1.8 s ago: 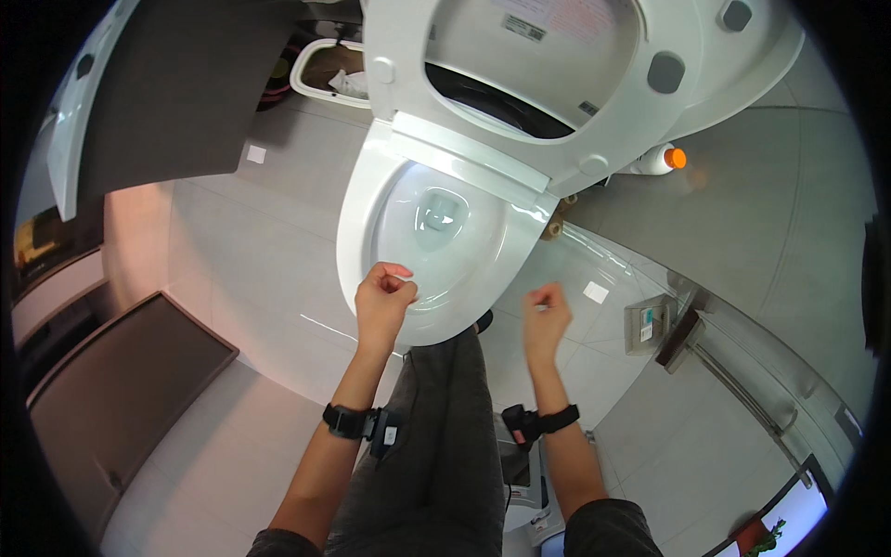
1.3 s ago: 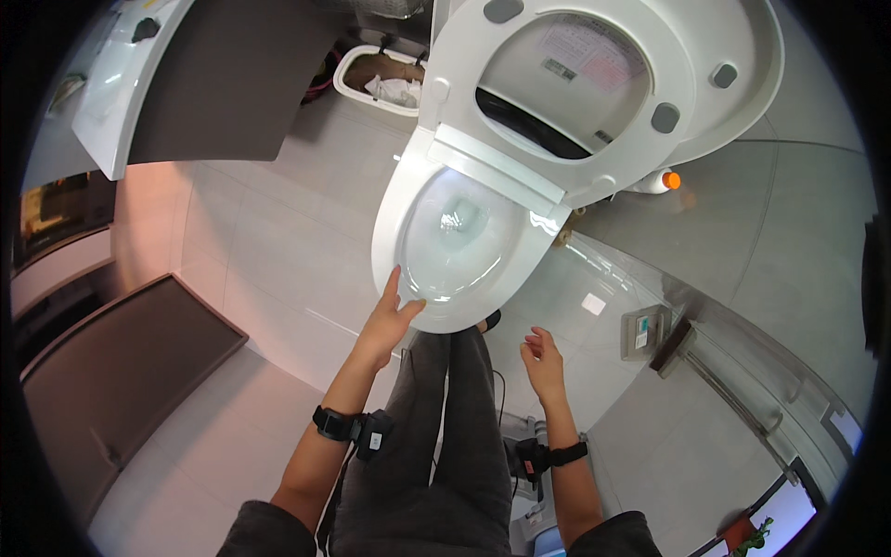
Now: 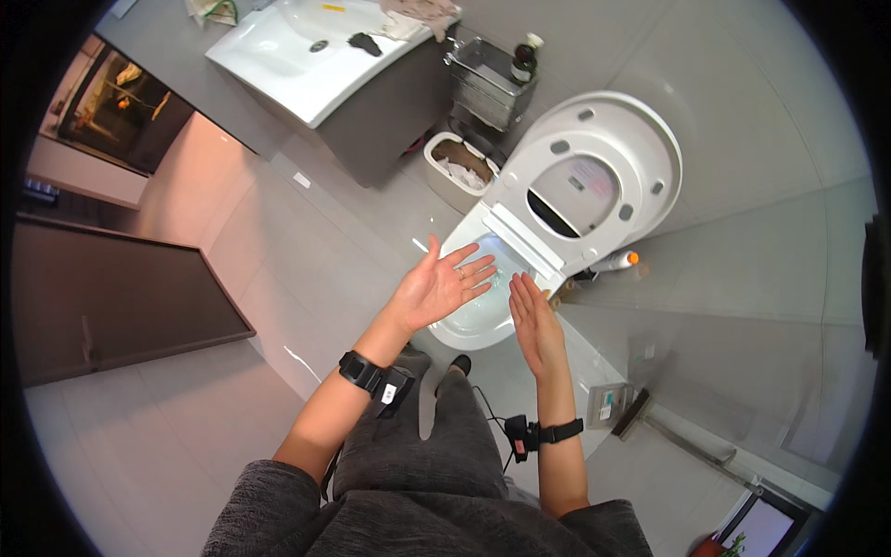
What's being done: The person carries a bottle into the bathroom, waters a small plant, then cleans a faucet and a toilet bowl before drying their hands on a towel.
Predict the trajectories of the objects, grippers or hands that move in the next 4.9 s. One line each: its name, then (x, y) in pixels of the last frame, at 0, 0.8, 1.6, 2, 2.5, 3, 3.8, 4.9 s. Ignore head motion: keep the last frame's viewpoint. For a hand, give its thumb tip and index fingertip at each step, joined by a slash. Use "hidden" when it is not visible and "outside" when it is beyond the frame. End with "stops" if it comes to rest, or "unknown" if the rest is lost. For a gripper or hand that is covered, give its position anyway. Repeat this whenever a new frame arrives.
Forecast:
left hand: (452, 245)/(484, 251) (167, 113)/(183, 97) (253, 28)/(262, 28) (290, 15)/(298, 18) (302, 17)/(310, 22) (304, 23)/(311, 29) (301, 27)/(307, 23) (305, 28)/(309, 17)
right hand: (538, 296)/(521, 277) (229, 78)/(205, 87) (325, 2)/(332, 2) outside (358, 8)/(365, 6) (316, 25)/(318, 29) (306, 26)/(307, 26) (312, 30)/(313, 33)

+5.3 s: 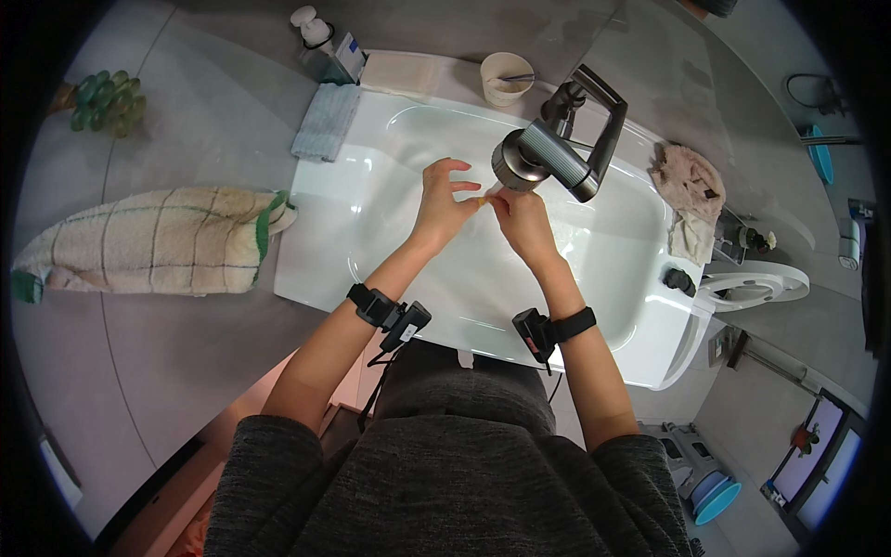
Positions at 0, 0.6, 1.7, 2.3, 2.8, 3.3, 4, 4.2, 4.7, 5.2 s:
left hand: (481, 200)/(465, 166) (484, 214)/(479, 177) (476, 195)/(481, 194) (457, 183)/(477, 189) (452, 185)/(485, 193) (454, 185)/(495, 192) (474, 198)/(481, 192) (475, 197)/(484, 192) (463, 180)/(466, 191) (514, 183)/(517, 192)
right hand: (495, 200)/(494, 197) (496, 218)/(497, 211) (498, 197)/(482, 192) (497, 204)/(490, 200) (500, 200)/(491, 199) (503, 200)/(496, 197) (487, 201)/(486, 196) (493, 199)/(488, 194) (494, 173)/(486, 175) (511, 178)/(508, 181)

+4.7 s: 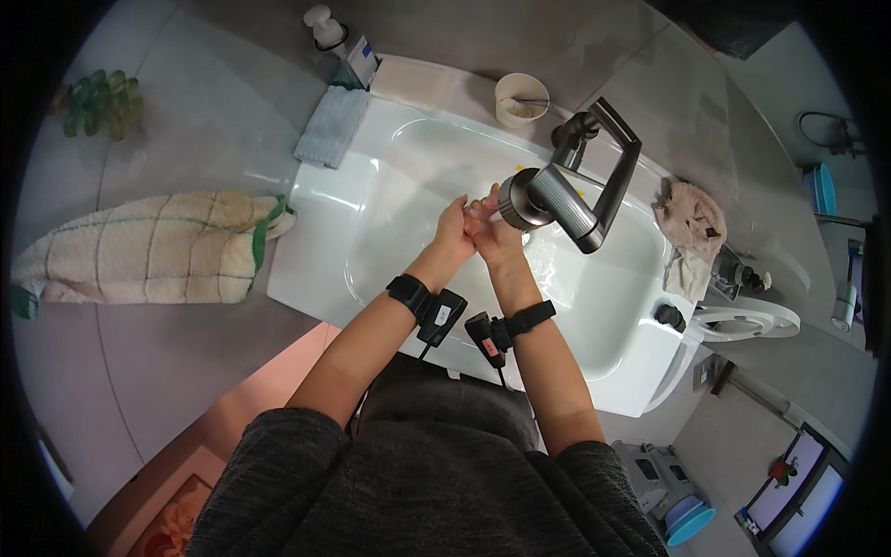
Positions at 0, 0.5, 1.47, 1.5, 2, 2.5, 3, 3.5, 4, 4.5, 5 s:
left hand: (468, 194)/(469, 206) (518, 203)/(520, 212) (466, 224)/(472, 225) (468, 226)/(473, 227) (485, 269)/(484, 269) (469, 292)/(470, 289) (475, 278)/(473, 274) (506, 274)/(494, 257) (497, 264)/(489, 228) (512, 275)/(507, 241) (503, 264)/(491, 238)
right hand: (500, 192)/(491, 193) (516, 198)/(513, 201) (539, 226)/(534, 229) (534, 234)/(530, 237) (522, 303)/(525, 304) (513, 309)/(513, 308) (511, 289)/(519, 289) (512, 275)/(537, 247) (543, 273)/(558, 275) (531, 286)/(570, 246) (529, 283)/(546, 263)

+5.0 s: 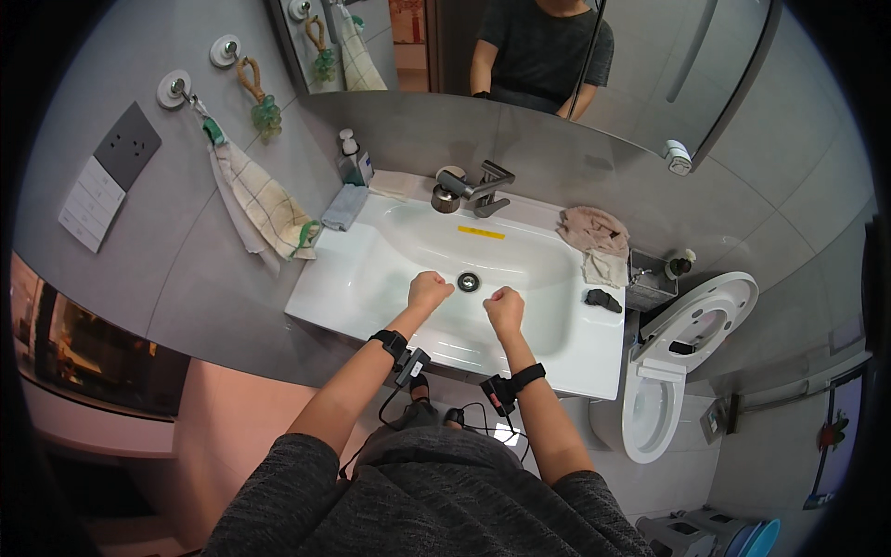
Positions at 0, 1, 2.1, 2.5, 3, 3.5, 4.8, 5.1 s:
cream checked towel with green trim: (263, 199) (263, 199) (262, 185) (254, 214) (259, 214) (255, 220) (255, 234) (265, 242)
left hand: (455, 294)/(446, 282) (458, 295)/(449, 278) (254, 248)/(255, 236) (289, 249)/(309, 237) (293, 239)/(296, 232) (284, 241)/(289, 230) (251, 279)/(260, 268) (232, 287)/(243, 276)
right hand: (478, 307)/(489, 295) (480, 310)/(492, 289) (289, 239)/(300, 235) (309, 200)/(274, 211) (282, 228)/(280, 219) (284, 248)/(285, 240) (301, 306)/(299, 285) (316, 275)/(300, 271)

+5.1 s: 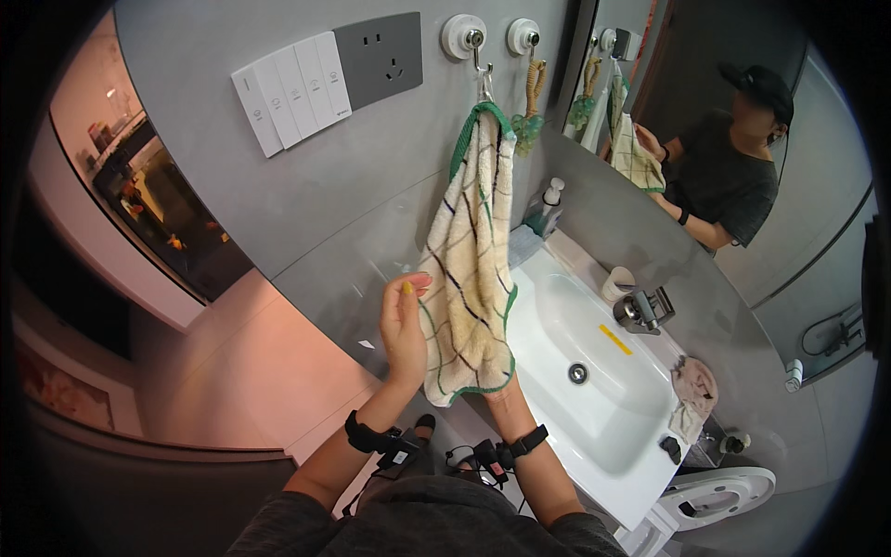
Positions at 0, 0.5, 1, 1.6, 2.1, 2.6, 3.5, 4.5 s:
cream checked towel with green trim: (471, 265) (475, 257) (468, 254) (477, 243) (475, 239) (475, 241) (484, 242) (453, 241)
left hand: (407, 285)/(422, 280) (470, 276)/(496, 258) (482, 290)/(485, 255) (497, 332)/(471, 296) (519, 331)/(506, 278) (517, 357)/(494, 298) (485, 335)/(494, 313) (487, 272)/(507, 254)
right hand: (489, 318)/(468, 299) (494, 299)/(470, 280) (487, 297)/(483, 272) (495, 295)/(474, 285) (492, 298)/(478, 281) (496, 300)/(472, 284) (505, 276)/(479, 273) (483, 277)/(458, 270)

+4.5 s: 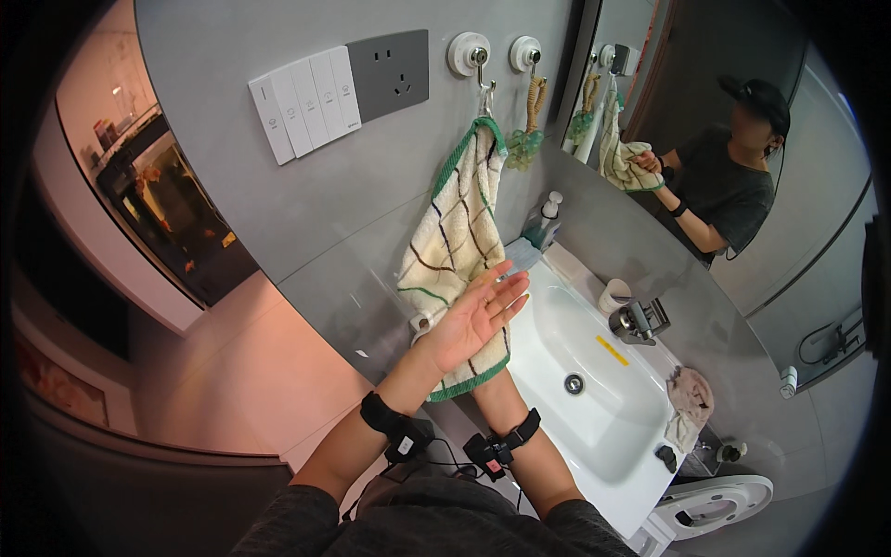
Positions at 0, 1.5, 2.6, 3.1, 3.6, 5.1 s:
cream checked towel with green trim: (457, 251) (473, 259) (410, 244) (417, 256) (447, 263) (471, 200)
left hand: (489, 281)/(509, 264) (443, 296)/(460, 289) (355, 266)/(389, 252) (302, 277)/(339, 258) (361, 285)/(375, 277) (496, 317)/(488, 329)
right hand: (485, 286)/(461, 279) (526, 358)/(517, 355) (501, 328)/(482, 331) (492, 336)/(481, 321) (512, 346)/(501, 335) (544, 394)/(557, 377)

